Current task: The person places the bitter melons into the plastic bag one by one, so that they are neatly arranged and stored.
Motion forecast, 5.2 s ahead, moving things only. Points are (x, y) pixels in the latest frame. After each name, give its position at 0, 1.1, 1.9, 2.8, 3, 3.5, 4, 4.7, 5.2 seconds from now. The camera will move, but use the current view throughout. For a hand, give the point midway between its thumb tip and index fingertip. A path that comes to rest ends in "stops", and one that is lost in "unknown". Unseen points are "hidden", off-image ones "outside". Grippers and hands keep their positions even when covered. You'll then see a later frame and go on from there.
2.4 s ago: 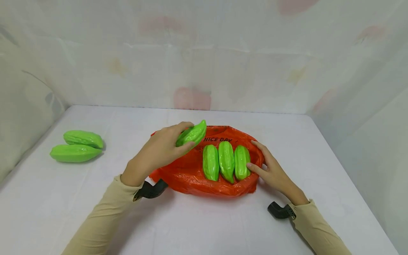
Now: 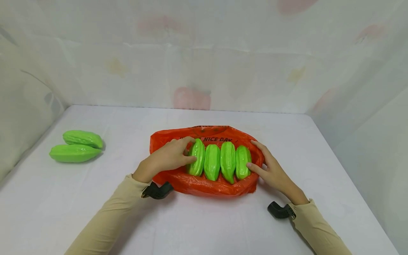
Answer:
left hand: (192, 150) (192, 154) (195, 156) (190, 150) (191, 148) (190, 146) (181, 140) (168, 137) (162, 132)

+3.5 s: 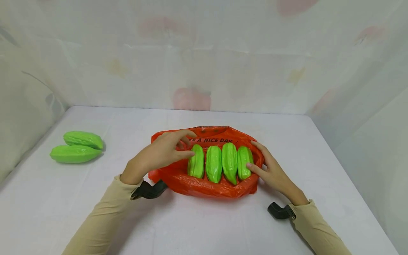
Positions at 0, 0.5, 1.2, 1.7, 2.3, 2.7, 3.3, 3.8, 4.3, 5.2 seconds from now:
left hand: (190, 147) (182, 140) (169, 138) (162, 132) (142, 134) (131, 136) (114, 143) (99, 146) (89, 149) (76, 153)

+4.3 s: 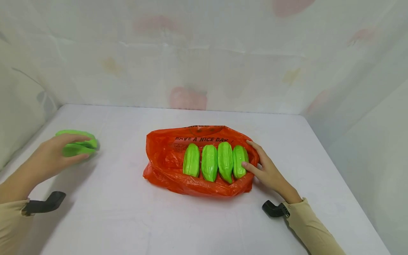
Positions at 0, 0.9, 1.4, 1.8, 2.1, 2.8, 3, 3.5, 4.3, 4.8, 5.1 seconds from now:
green bitter melon: (73, 150) (72, 152) (73, 153) (74, 154) (74, 155) (84, 155) (88, 156) (98, 156) (107, 150) (112, 144) (119, 140)
left hand: (82, 148) (69, 153) (68, 155) (68, 157) (70, 158) (82, 156) (86, 156) (96, 155) (106, 145) (111, 136) (117, 131)

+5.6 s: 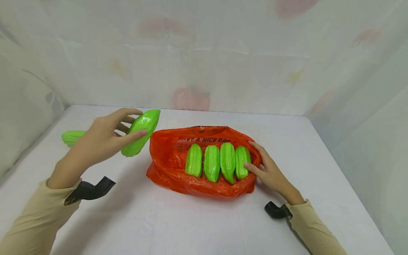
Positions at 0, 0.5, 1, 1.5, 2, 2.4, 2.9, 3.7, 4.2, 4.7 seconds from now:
green bitter melon: (140, 132) (166, 133) (181, 137) (185, 146) (183, 151) (182, 154) (182, 158) stops
left hand: (139, 124) (165, 125) (179, 130) (184, 139) (181, 146) (179, 148) (179, 148) (179, 151) (177, 145) (171, 137)

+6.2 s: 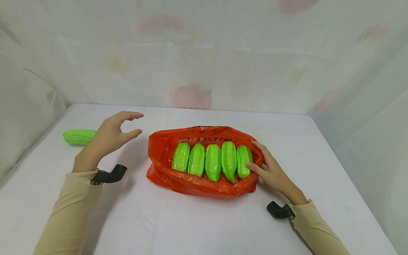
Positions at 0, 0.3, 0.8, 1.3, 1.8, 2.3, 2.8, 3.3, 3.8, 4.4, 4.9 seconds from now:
green bitter melon: (82, 137) (82, 137) (82, 137) (82, 137) (82, 137) (87, 136) (90, 136) (96, 137) (100, 138) (106, 137) (110, 137)
left hand: (136, 124) (128, 123) (117, 123) (104, 126) (95, 133) (89, 137) (95, 137) (97, 137) (98, 138) (106, 134) (113, 129)

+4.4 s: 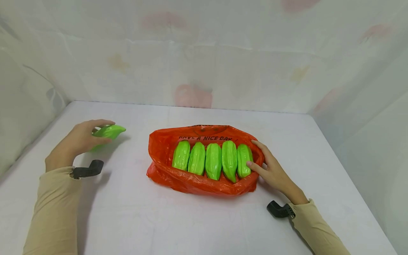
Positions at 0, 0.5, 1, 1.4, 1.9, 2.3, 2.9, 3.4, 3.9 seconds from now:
green bitter melon: (106, 135) (111, 135) (116, 134) (119, 131) (126, 130) (133, 129) (149, 134) (168, 132) (174, 135)
left hand: (107, 133) (113, 128) (119, 124) (122, 122) (128, 119) (134, 117) (150, 119) (167, 119) (176, 125)

